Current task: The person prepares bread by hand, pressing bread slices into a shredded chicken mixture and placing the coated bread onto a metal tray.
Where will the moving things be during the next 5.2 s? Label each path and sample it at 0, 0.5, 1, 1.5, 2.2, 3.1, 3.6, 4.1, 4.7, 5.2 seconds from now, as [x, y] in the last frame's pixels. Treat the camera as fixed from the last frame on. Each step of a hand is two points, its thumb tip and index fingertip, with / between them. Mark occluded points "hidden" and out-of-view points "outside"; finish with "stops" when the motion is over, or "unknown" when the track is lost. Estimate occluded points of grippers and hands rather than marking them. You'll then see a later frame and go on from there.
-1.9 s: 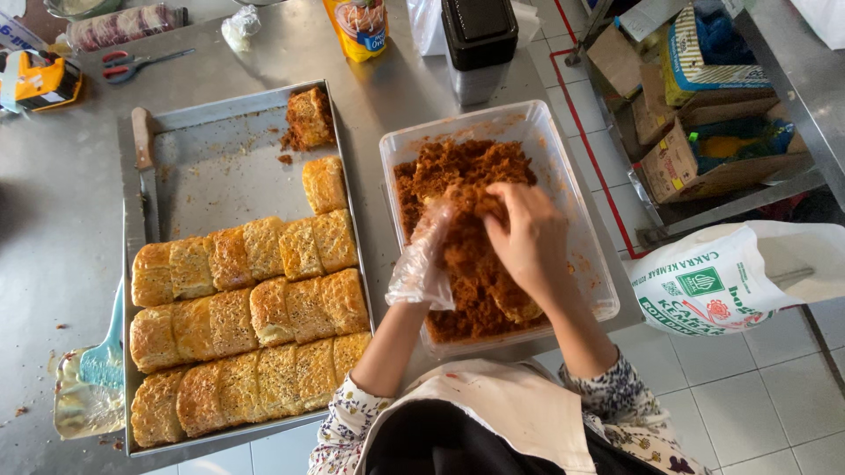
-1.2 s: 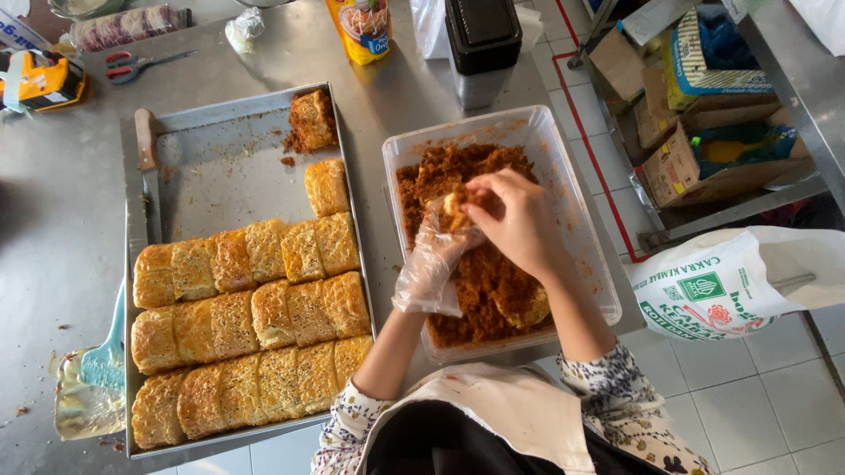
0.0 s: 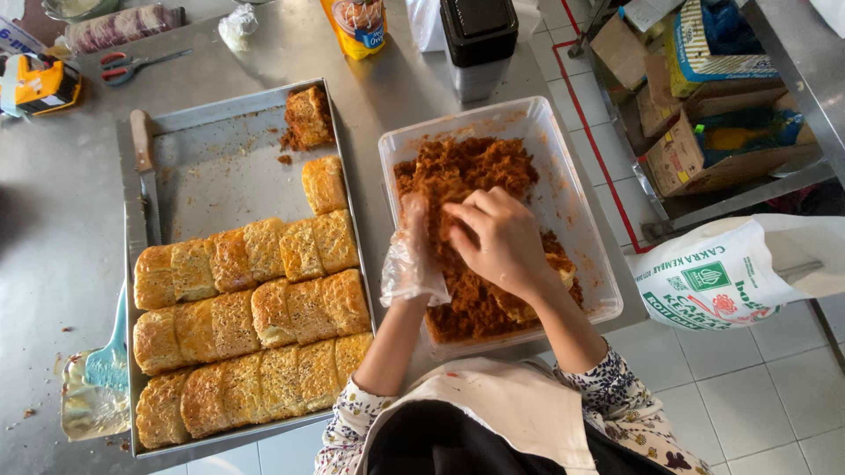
bread slice coated in shredded chicken: [438, 211] [442, 209] [424, 214] [442, 203] [427, 216] [491, 207] [469, 214] [467, 200] [464, 203] [462, 207]
left hand: [425, 207]/[433, 196] [436, 214]/[435, 200] [448, 247]/[409, 192] [408, 199]/[418, 185] [434, 229]/[412, 197] [485, 236]/[457, 188] [442, 274]/[457, 204] [466, 213]/[449, 193] [456, 216]/[448, 194] [445, 210]/[441, 197]
right hand: [452, 229]/[452, 214] [461, 207]/[466, 200] [473, 251]/[471, 249] [439, 321]/[441, 304] [461, 312]/[461, 302] [533, 243]/[537, 227] [517, 232]/[526, 209] [479, 238]/[480, 210] [483, 199]/[476, 176] [461, 213]/[462, 196]

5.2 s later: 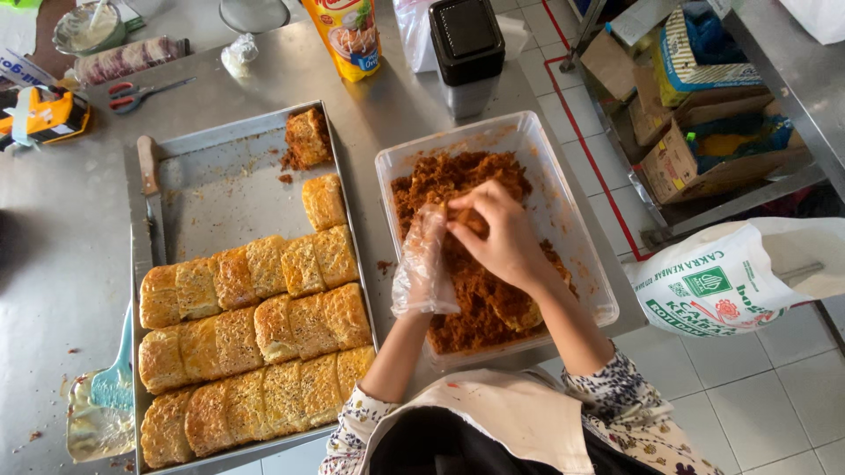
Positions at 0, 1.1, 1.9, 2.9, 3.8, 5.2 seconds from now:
bread slice coated in shredded chicken: [456, 218] [442, 222] [434, 221] [451, 227] [450, 219] [423, 226]
left hand: [439, 221]/[435, 209] [419, 239]/[438, 223] [446, 242]/[450, 228] [407, 248]/[447, 230] [417, 235]/[441, 209] [407, 236]/[388, 223]
right hand: [454, 224]/[454, 207] [453, 250]/[448, 232] [457, 234]/[456, 224] [465, 216]/[468, 208] [440, 330]/[433, 310] [436, 208]/[440, 200]

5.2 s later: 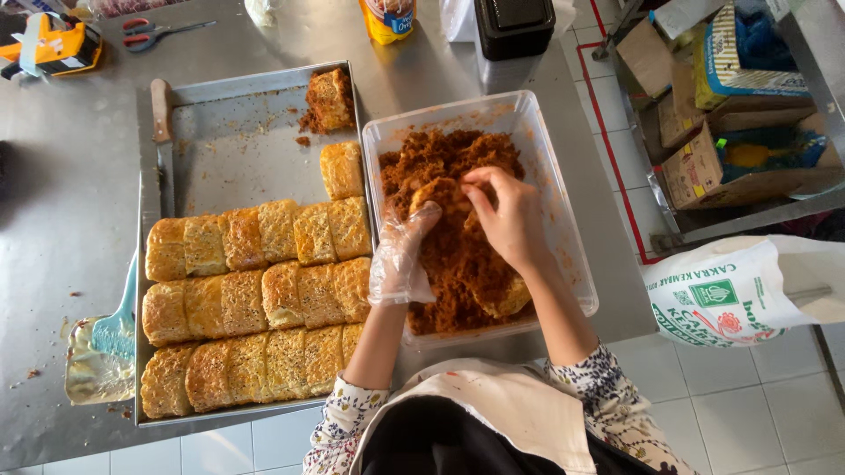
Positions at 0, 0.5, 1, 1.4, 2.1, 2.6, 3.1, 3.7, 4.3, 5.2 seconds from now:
bread slice coated in shredded chicken: [441, 205] [437, 207] [437, 208] [437, 209] [433, 208] [435, 205] [431, 202] [427, 203] [424, 216] [288, 103]
left hand: [425, 213]/[404, 196] [413, 219]/[408, 206] [418, 218]/[424, 210] [423, 219]/[424, 211] [414, 216]/[422, 211] [425, 225]/[431, 213] [423, 224]/[428, 212] [422, 220]/[425, 208] [427, 224]/[425, 214] [305, 81]/[262, 86]
right hand: [462, 189]/[467, 180] [459, 191]/[456, 178] [455, 192]/[465, 194] [459, 189]/[457, 186] [453, 199]/[447, 193] [443, 195]/[447, 188] [451, 221]/[441, 208] [445, 244]/[437, 229] [500, 216]/[489, 186] [578, 247]/[571, 230]

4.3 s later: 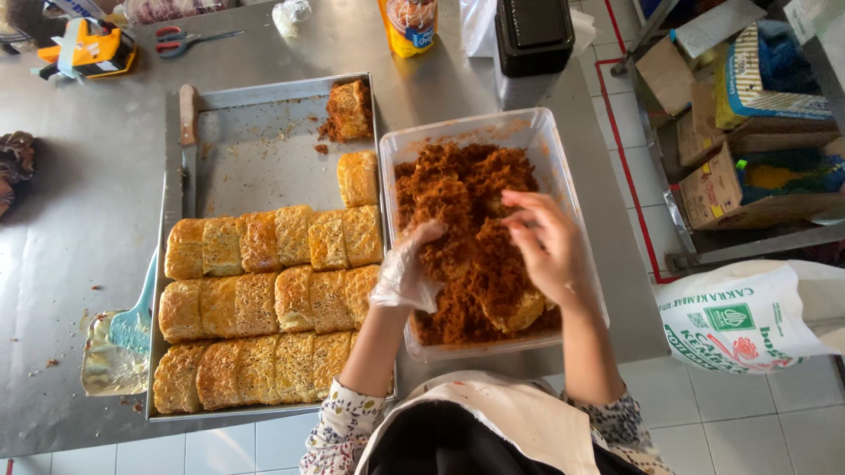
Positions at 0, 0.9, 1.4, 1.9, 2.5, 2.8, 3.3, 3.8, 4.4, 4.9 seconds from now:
bread slice coated in shredded chicken: [438, 222] [311, 107] [308, 123] stops
left hand: [441, 229]/[439, 220] [328, 87]/[287, 90] [441, 141]/[417, 88] [438, 145]/[428, 122] [417, 140]/[414, 123] [421, 157]/[422, 139] [431, 182]/[434, 165] [421, 181]/[418, 140] [450, 205]/[437, 151] [436, 190]/[434, 135]
right hand: [514, 224]/[504, 194] [590, 259]/[584, 242] [470, 288]/[463, 247] [420, 296]/[407, 243] [438, 255]/[427, 248] [440, 196]/[444, 153] [447, 185]/[440, 157] [463, 187]/[455, 165] [496, 206]/[491, 195] [505, 209]/[505, 196]

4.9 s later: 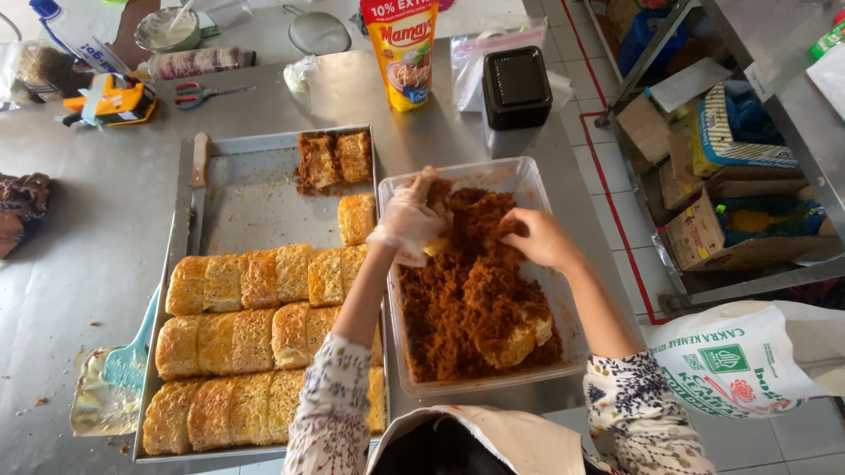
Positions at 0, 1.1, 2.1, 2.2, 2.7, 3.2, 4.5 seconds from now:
bread slice coated in shredded chicken: [437, 231] [453, 245] [453, 250] [455, 250] [456, 250] [462, 248] [450, 232]
left hand: [437, 219]/[436, 171] [462, 266]/[469, 238] [441, 211]/[450, 222] [448, 220]/[451, 223] [437, 287]/[481, 242] [473, 273]/[481, 215] [408, 215]/[433, 191]
right hand: [502, 239]/[501, 227] [469, 240]/[466, 228] [487, 257]/[486, 249] [488, 277]/[493, 266] [501, 245]/[502, 245] [525, 231]/[527, 227] [483, 257]/[475, 251]

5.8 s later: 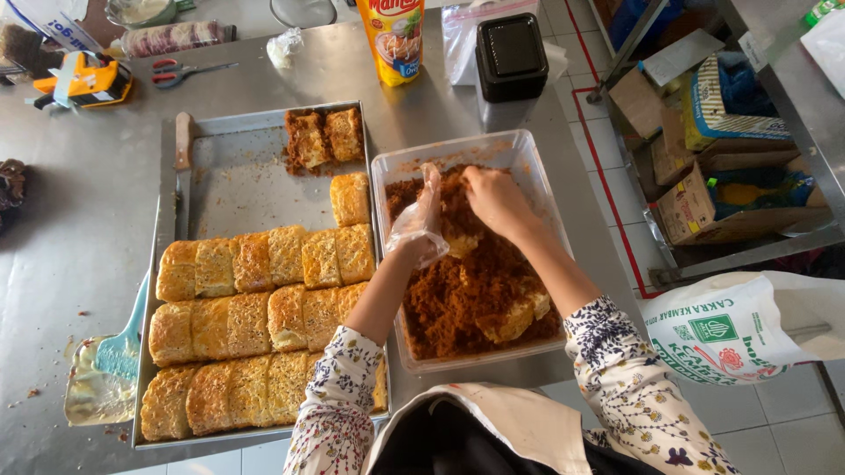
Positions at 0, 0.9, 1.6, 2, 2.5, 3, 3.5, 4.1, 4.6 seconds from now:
left hand: [418, 218]/[433, 182] [417, 211]/[444, 185] [437, 243]/[449, 185] [407, 195]/[445, 187] [421, 172]/[461, 193] [426, 169]/[451, 188] [429, 177]/[443, 183] [428, 172]/[449, 186] [426, 227]/[432, 193]
right hand: [466, 192]/[468, 184] [468, 209]/[470, 203] [467, 248]/[480, 221] [458, 196]/[455, 183] [451, 217]/[446, 194] [453, 198]/[448, 190] [467, 193]/[462, 178] [470, 222]/[454, 214] [469, 211]/[461, 202]

